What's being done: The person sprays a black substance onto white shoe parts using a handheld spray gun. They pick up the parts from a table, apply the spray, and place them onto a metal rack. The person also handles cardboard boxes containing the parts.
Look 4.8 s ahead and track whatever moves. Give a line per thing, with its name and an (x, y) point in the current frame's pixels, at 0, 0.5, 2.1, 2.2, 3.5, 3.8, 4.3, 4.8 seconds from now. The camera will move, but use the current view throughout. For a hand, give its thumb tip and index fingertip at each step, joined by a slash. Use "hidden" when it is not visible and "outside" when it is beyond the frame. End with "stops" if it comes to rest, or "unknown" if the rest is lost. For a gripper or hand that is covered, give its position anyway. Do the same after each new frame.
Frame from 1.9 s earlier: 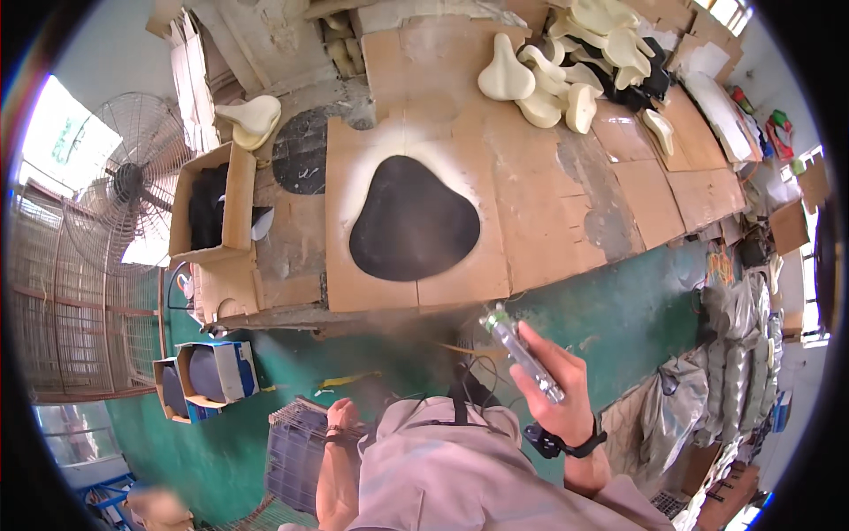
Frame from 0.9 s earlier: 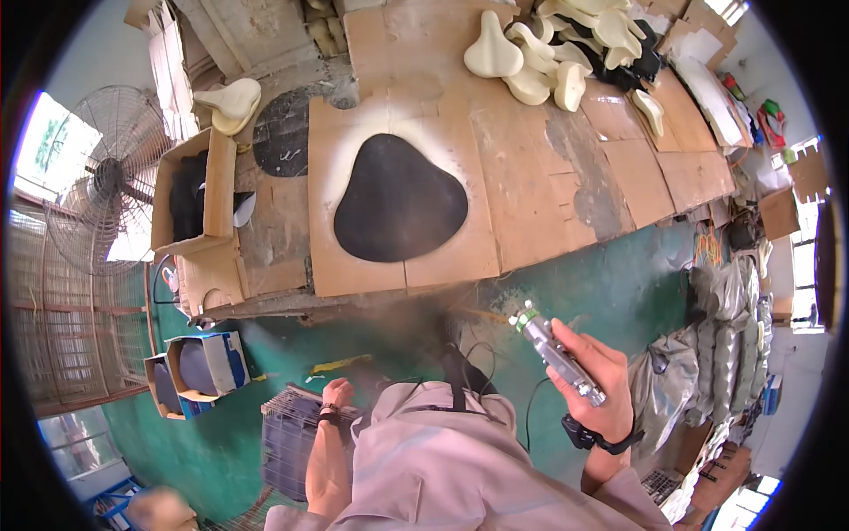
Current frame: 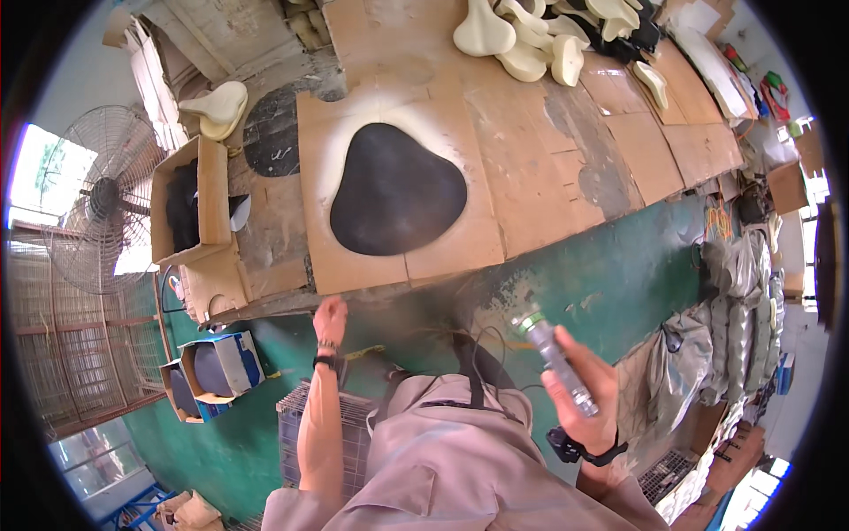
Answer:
handheld spray gun: (554, 361) (593, 362) (304, 457) (300, 459) (484, 396) (554, 348) (546, 369) (607, 332)
black saddle cover: (394, 194) (406, 186) (264, 482) (264, 479) (305, 473) stops
left hand: (341, 305)/(339, 302) (355, 245)/(345, 238) (276, 491)/(277, 489) (278, 495)/(278, 491) (356, 421)/(356, 421) (369, 415)/(369, 410) (356, 385)/(358, 382) (368, 384)/(367, 379)
right hand: (550, 387)/(556, 338) (582, 380)/(594, 336) (311, 469)/(299, 448) (307, 470)/(295, 450) (476, 403)/(476, 368) (546, 367)/(556, 325) (547, 384)/(543, 341) (600, 348)/(606, 310)

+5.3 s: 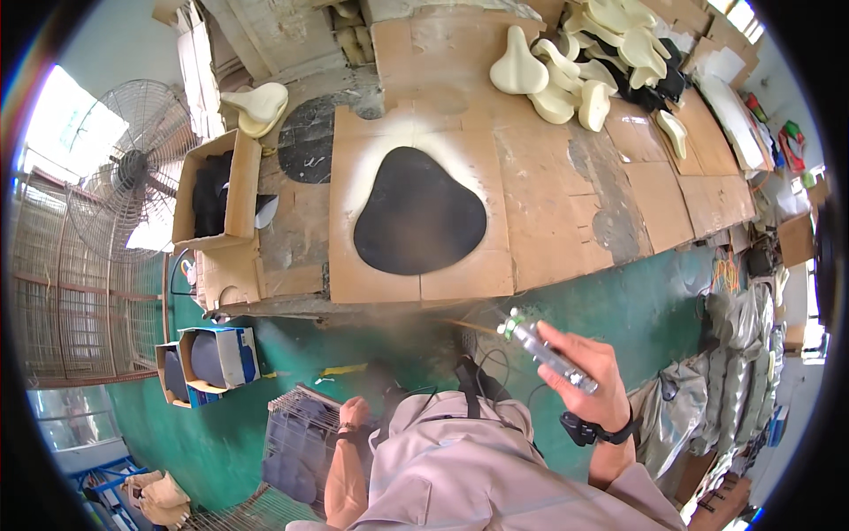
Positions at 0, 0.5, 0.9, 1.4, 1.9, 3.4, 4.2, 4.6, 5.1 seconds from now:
handheld spray gun: (548, 353) (575, 345) (573, 364) (591, 365) (605, 361) (594, 364) (458, 344) (460, 334) (360, 345)
black saddle cover: (418, 215) (418, 215) (418, 215) (418, 215) (418, 215) (416, 213) (266, 391) (303, 466) (321, 513)
left hand: (364, 398)/(365, 396) (362, 406)/(367, 403) (362, 394)/(365, 390) (368, 398)/(370, 394) (361, 385)/(365, 383) (379, 239)/(378, 242) (271, 424)/(262, 404) (303, 487)/(299, 477) outside/(334, 527)
right hand: (550, 371)/(549, 324) (571, 363)/(573, 315) (572, 379)/(570, 332) (588, 380)/(589, 332) (600, 374)/(604, 329) (588, 379)/(600, 340) (468, 352)/(450, 336) (467, 338)/(459, 332) (371, 354)/(370, 350)

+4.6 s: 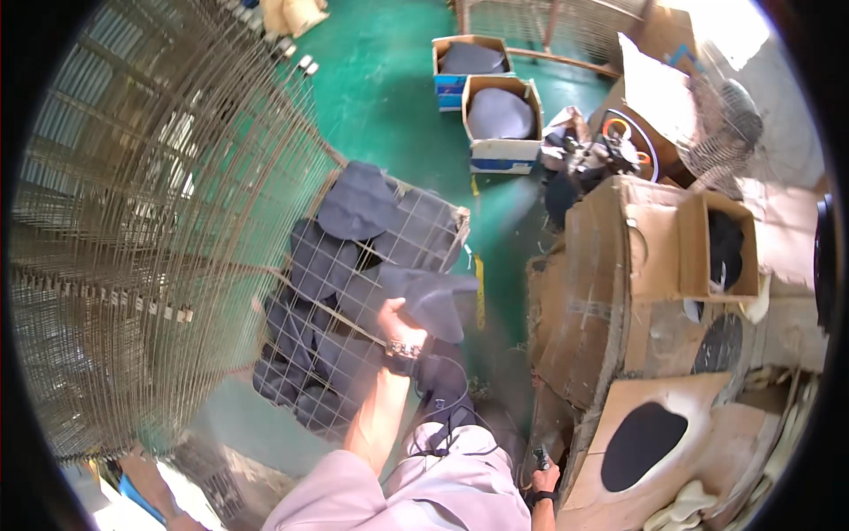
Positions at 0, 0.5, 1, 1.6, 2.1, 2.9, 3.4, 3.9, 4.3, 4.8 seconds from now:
handheld spray gun: (543, 459) (563, 384) (539, 408) outside outside outside outside outside outside outside
black saddle cover: (427, 297) (314, 251) (323, 262) stops
left hand: (398, 298)/(409, 288) (290, 277)/(297, 268) (450, 334)/(448, 328) (422, 358)/(424, 360) (497, 350)/(497, 344) (482, 359)/(486, 354) (482, 357)/(481, 353) (488, 355)/(488, 347) (490, 360)/(491, 354) (568, 386)/(568, 383)
right hand: (540, 467)/(543, 456) (556, 398)/(555, 391) (534, 417)/(542, 394) outside outside outside outside outside outside outside

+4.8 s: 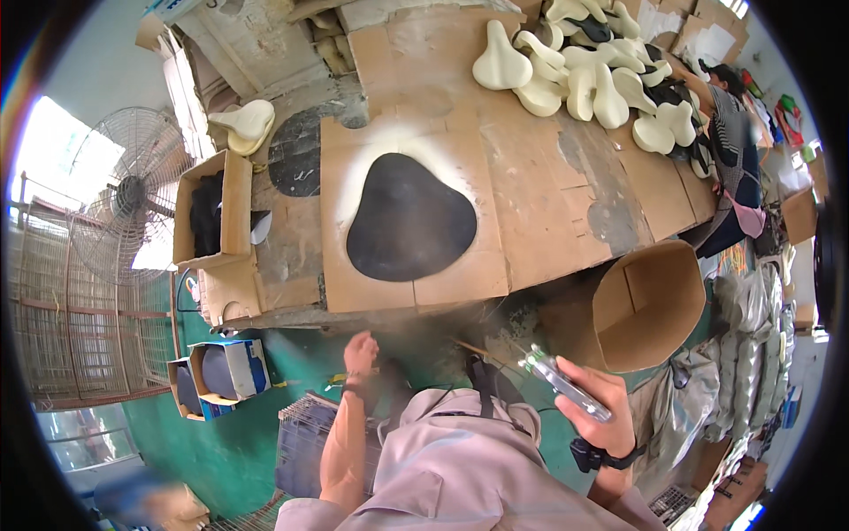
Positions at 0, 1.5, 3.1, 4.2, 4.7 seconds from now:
handheld spray gun: (566, 385) (546, 386) (414, 513) (546, 383) (584, 380)
black saddle cover: (409, 222) (318, 425) outside hidden hidden
left hand: (369, 339)/(370, 335) (322, 443)/(315, 427) (407, 445)/(402, 438) (355, 386)/(353, 381) (374, 412)/(373, 409)
right hand: (566, 392)/(573, 353) (552, 396)/(534, 372) (425, 519)/(398, 504) (545, 397)/(545, 353) (579, 398)/(581, 357)

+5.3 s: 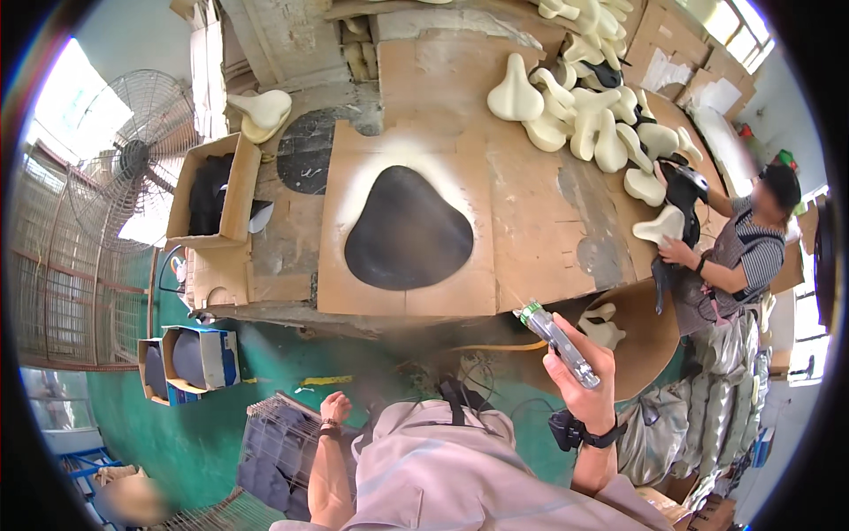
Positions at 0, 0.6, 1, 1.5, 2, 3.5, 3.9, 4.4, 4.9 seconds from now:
handheld spray gun: (558, 345) (560, 353) (559, 370) (568, 371) (589, 382) (530, 352) (454, 354) (432, 360) (362, 414)
black saddle cover: (407, 232) (407, 232) (407, 232) (407, 232) (407, 232) (347, 271) (311, 422) outside outside
left hand: (342, 396)/(341, 392) (345, 411)/(347, 408) (348, 398)/(349, 395) (349, 403)/(349, 395) (344, 388)/(345, 384) (311, 310)/(318, 289) (312, 457)/(307, 443) outside outside
right hand: (550, 359)/(558, 322) (549, 374)/(555, 332) (554, 390)/(557, 347) (565, 389)/(568, 345) (588, 395)/(589, 351) (535, 369)/(527, 333) (465, 364)/(452, 349) (445, 361)/(439, 359) (375, 413)/(373, 413)

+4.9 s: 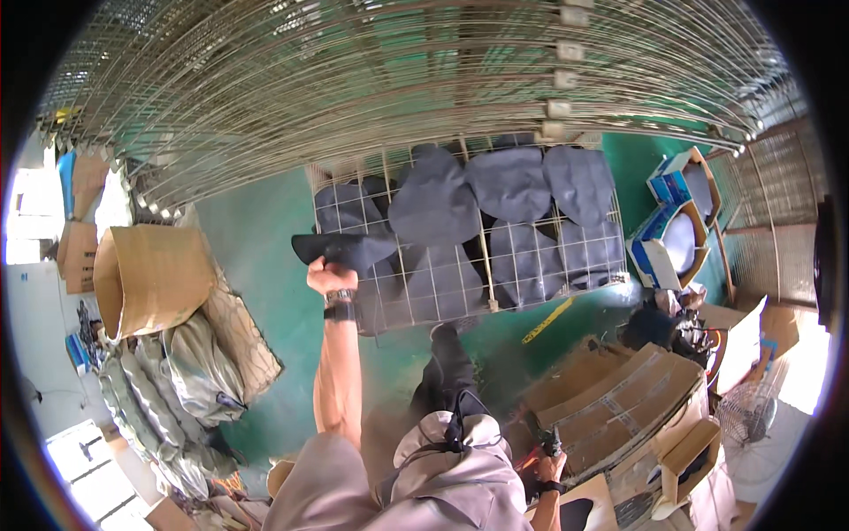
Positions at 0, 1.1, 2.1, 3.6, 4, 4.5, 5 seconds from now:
handheld spray gun: (550, 442) (546, 469) outside outside outside outside outside
black saddle cover: (344, 250) (358, 217) hidden hidden hidden hidden hidden
left hand: (315, 260)/(319, 253) (468, 338)/(463, 340) (542, 406)/(543, 397) (543, 388)/(541, 383) (533, 384)/(535, 376) (546, 387)/(542, 385) (552, 399)/(549, 393)
right hand: (541, 451)/(542, 448) (536, 474)/(550, 462) outside outside outside outside outside

